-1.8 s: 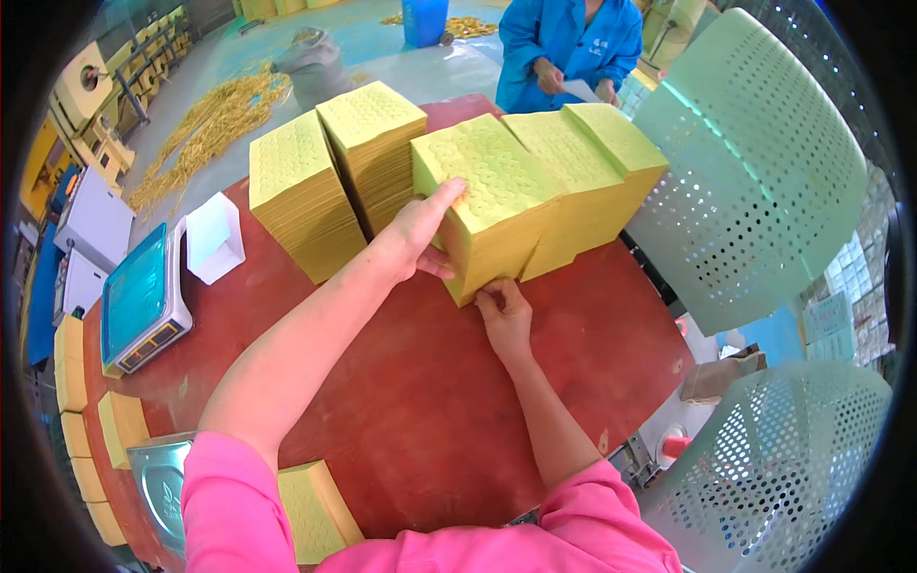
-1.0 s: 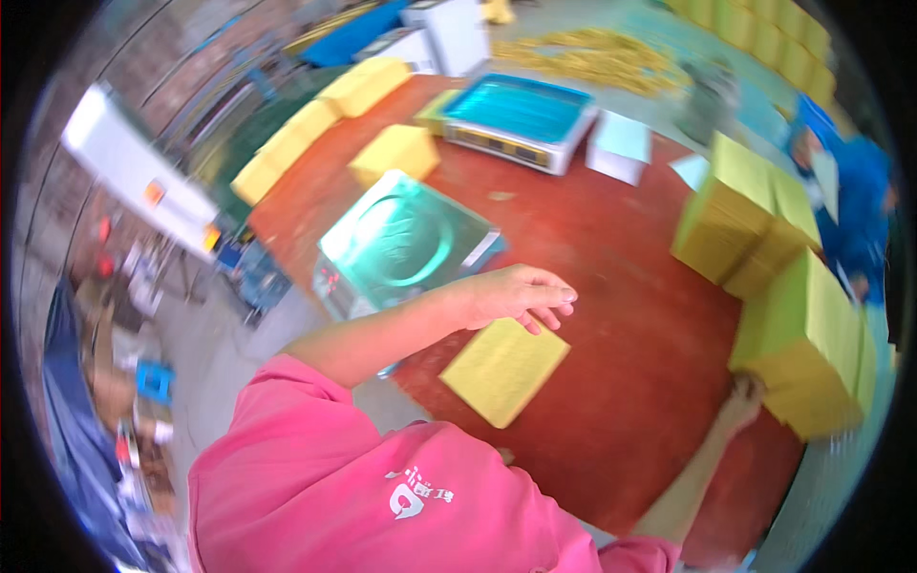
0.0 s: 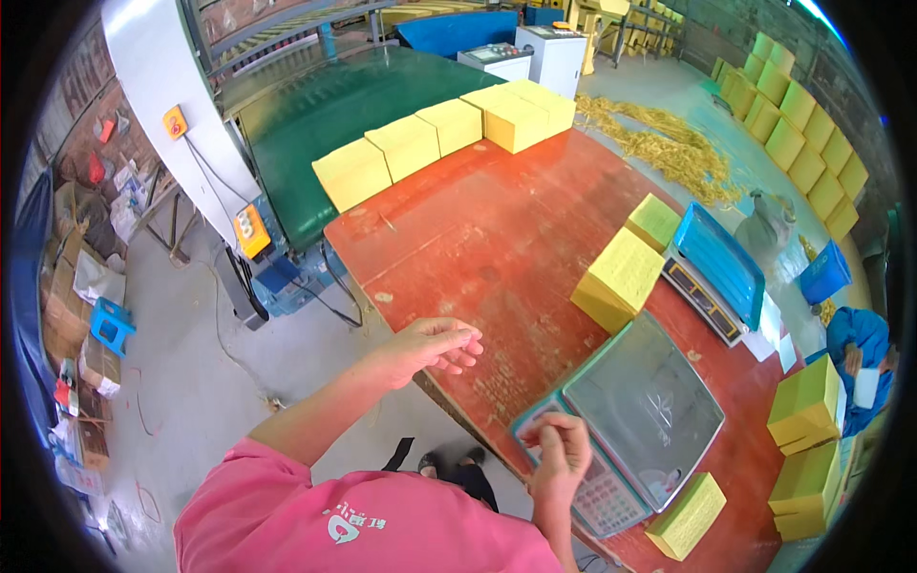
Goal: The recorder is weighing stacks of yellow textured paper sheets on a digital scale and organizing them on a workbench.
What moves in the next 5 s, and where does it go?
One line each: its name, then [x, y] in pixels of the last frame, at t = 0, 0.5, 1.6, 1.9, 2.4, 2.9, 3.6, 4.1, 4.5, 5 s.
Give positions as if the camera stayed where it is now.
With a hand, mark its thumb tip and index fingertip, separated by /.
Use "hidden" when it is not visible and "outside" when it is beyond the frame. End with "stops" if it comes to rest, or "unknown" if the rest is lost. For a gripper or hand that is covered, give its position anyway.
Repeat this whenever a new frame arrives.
yellow paper stack: [516, 125] [516, 125] [522, 178] [504, 213] [460, 282] [477, 347] [479, 367] [481, 362] [682, 403] [673, 400]
yellow paper stack: [550, 110] [550, 110] [559, 137] [545, 163] [507, 219] [538, 274] stops
left hand: [467, 333]/[478, 340] [440, 185]/[445, 192] [573, 122]/[574, 116] [563, 157]/[563, 142] [529, 213]/[527, 187] [566, 273]/[565, 238] [473, 380]/[500, 348] [420, 350]/[458, 348] [632, 391]/[659, 403] [604, 375]/[605, 369]
right hand: [555, 429]/[556, 421] [453, 293]/[453, 282] [460, 237]/[461, 227] [468, 254]/[469, 246] [442, 302]/[482, 283] [458, 391]/[505, 370] [474, 430]/[459, 411] [494, 470]/[512, 418] [669, 462]/[724, 428] [652, 444]/[690, 406]

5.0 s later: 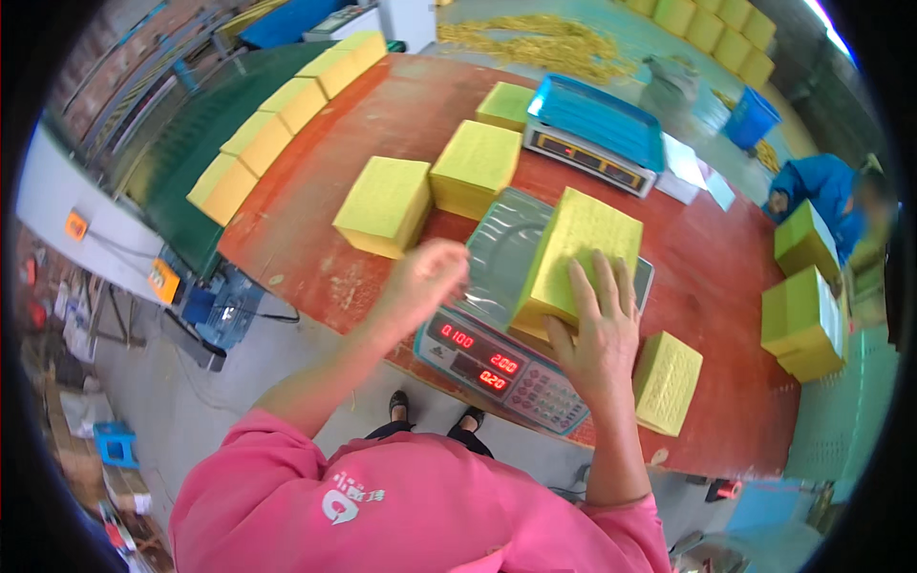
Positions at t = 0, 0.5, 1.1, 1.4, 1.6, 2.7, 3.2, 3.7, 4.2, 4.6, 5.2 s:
yellow paper stack: [577, 268] [581, 273] [589, 276] [558, 274] [564, 297] [564, 297] [564, 297] [564, 297] [557, 308] [553, 269] [570, 265]
yellow paper stack: [384, 206] [384, 206] [376, 210] [334, 262] [298, 279] [302, 304] [622, 244] [627, 237] [618, 223] [609, 189] [600, 220]
left hand: [466, 267]/[473, 262] [577, 193]/[572, 184] [422, 176]/[405, 161] [378, 270]/[390, 232] [323, 316]/[347, 288] [260, 315]/[291, 296] [592, 174]/[590, 185] [598, 183]/[578, 185] [521, 171]/[538, 172] [548, 190]/[561, 188] [354, 298]/[370, 306]
right hand: [557, 321]/[579, 266] [554, 323]/[580, 266] [568, 325]/[583, 269] [488, 326]/[506, 254] [361, 292]/[369, 239] [355, 338]/[392, 306] [682, 238]/[645, 237] [662, 240]/[631, 247] [659, 256]/[633, 243] [645, 242]/[626, 214] [577, 433]/[567, 415]

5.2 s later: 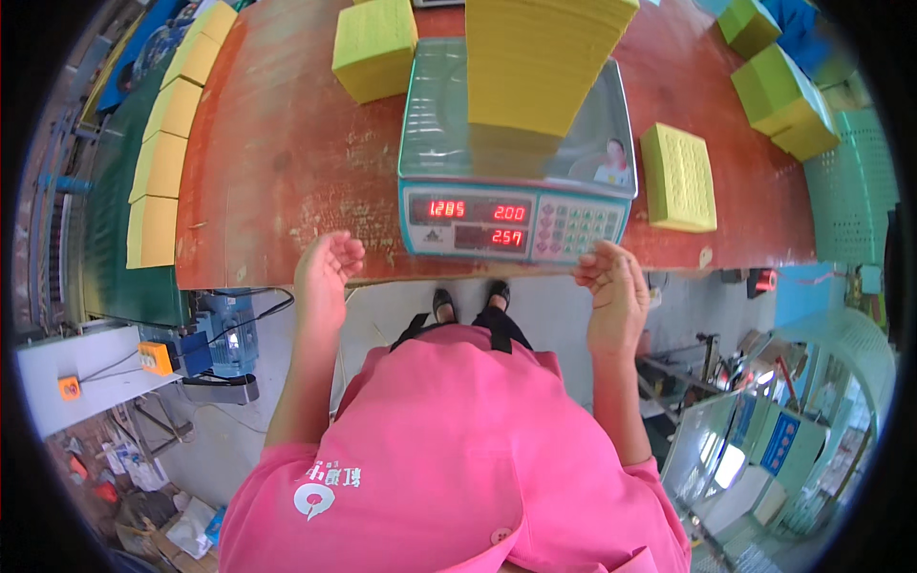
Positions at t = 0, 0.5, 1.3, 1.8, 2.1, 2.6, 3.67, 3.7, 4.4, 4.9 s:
thin sheaf of yellow paper: hidden hidden hidden [708, 181] [696, 180] [709, 226] outside outside outside outside
left hand: [322, 238]/[342, 236] [355, 241]/[376, 243] [357, 193]/[381, 196] [673, 236]/[674, 229] [666, 225]/[674, 205] [673, 251]/[673, 248] outside outside outside outside/[396, 17]
right hand: [622, 259]/[601, 245] [573, 305]/[557, 292] [560, 281]/[543, 272] [612, 270]/[597, 262] [633, 295]/[620, 284] [700, 277]/[677, 259] outside outside outside [662, 2]/outside

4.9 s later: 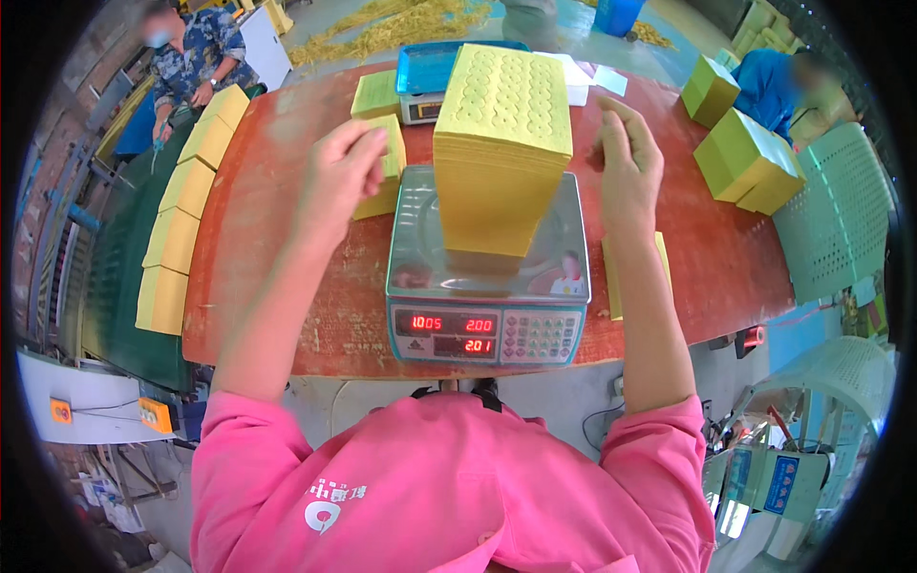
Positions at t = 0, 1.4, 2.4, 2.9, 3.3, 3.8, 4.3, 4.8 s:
yellow paper stack: [491, 222] [519, 246] [679, 223] [677, 175] [697, 175] [698, 166] stops
yellow paper stack: [502, 136] [485, 199] [679, 160] [684, 127] [712, 134] [720, 136] stops
left hand: [386, 133]/[383, 157] [466, 151]/[477, 174] [672, 132]/[669, 145] [693, 122]/[680, 134] [718, 134]/[696, 138] [700, 198]/[673, 189] [303, 437]/[316, 415] [157, 359]/[160, 351]
right hand: [604, 118]/[595, 106] [572, 242]/[572, 223] [713, 237]/[693, 225] [706, 184]/[691, 183] [701, 219]/[702, 208] [713, 212]/[705, 201] [394, 380]/[377, 376] [222, 348]/[214, 352]

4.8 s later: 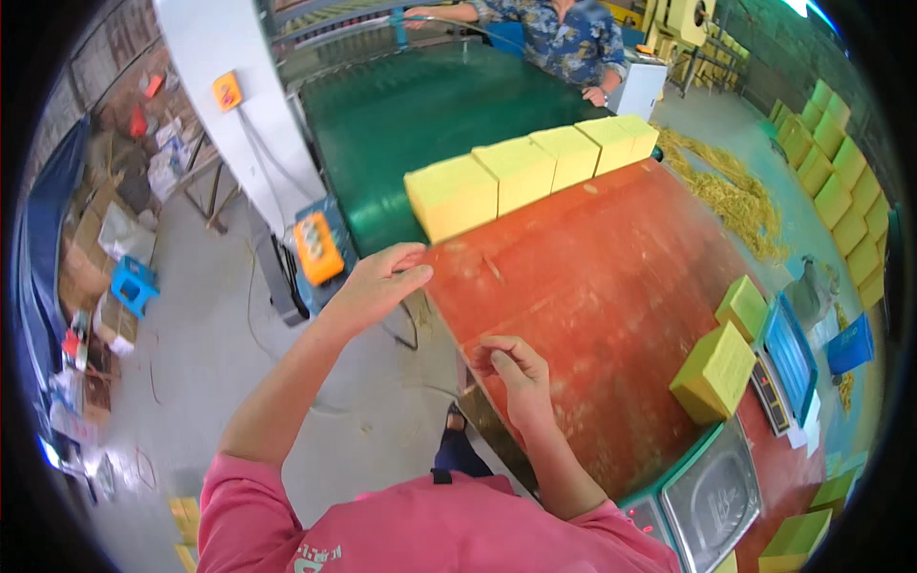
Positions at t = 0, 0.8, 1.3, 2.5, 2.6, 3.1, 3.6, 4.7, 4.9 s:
yellow paper stack: [451, 198] [449, 219] [539, 361] [727, 502] [734, 503] stops
yellow paper stack: [516, 172] [517, 192] [630, 336] [701, 451] [701, 451] [694, 418] [614, 427] [629, 500] [777, 543]
left hand: [427, 269]/[425, 253] [467, 192]/[452, 205] [557, 345]/[532, 336] [732, 498]/[742, 491] [742, 501]/[748, 493] [680, 424]/[688, 372] [554, 424]/[621, 422] [545, 471]/[571, 449] [755, 512]/[759, 491]
right hand: [500, 354]/[487, 345] [484, 165]/[498, 177] [600, 296]/[606, 310] [726, 561]/[756, 539] [747, 546]/[769, 525] [726, 529]/[752, 510] [696, 508]/[728, 480] [624, 523]/[624, 492] [756, 550]/[751, 524]

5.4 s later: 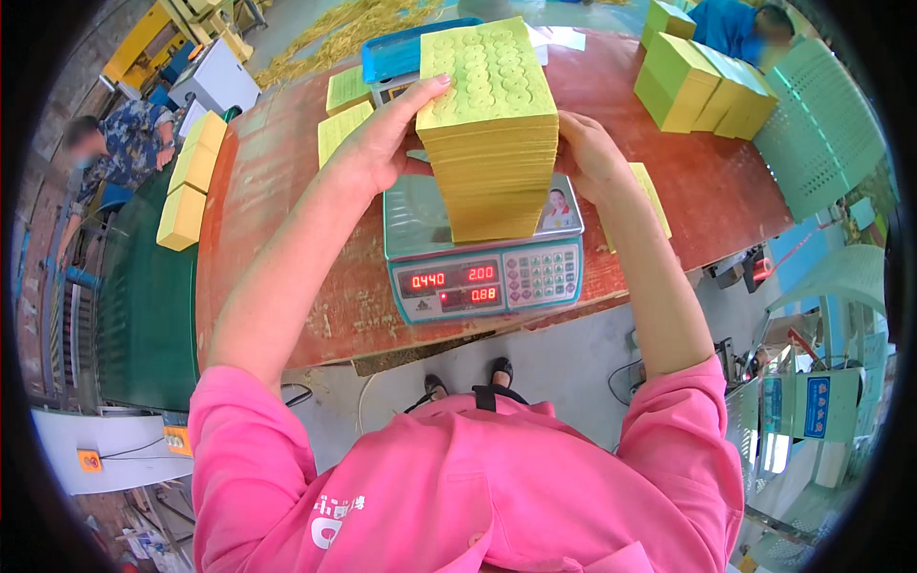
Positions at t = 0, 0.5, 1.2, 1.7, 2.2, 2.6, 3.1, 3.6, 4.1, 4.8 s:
yellow paper stack: [496, 206] [496, 206] [492, 179] [487, 165] stops
thin sheaf of yellow paper: hidden hidden hidden hidden hidden hidden [632, 200] [632, 200] [632, 194] [709, 212]
left hand: [449, 77]/[453, 94] [448, 88]/[451, 107] [406, 90]/[451, 90] [367, 186]/[379, 173] [362, 340]/[376, 337] [378, 347]/[393, 346] [454, 346]/[465, 353] [641, 254]/[643, 235] [632, 238]/[635, 228] [686, 213]/[677, 186]
right hand: [546, 109]/[525, 119] [546, 122]/[528, 125] [517, 92]/[498, 94] [581, 172]/[562, 159] [547, 340]/[531, 331] [541, 362]/[527, 355] [530, 358]/[518, 350] [617, 330]/[604, 324] [655, 296]/[641, 293] [719, 235]/[716, 219]

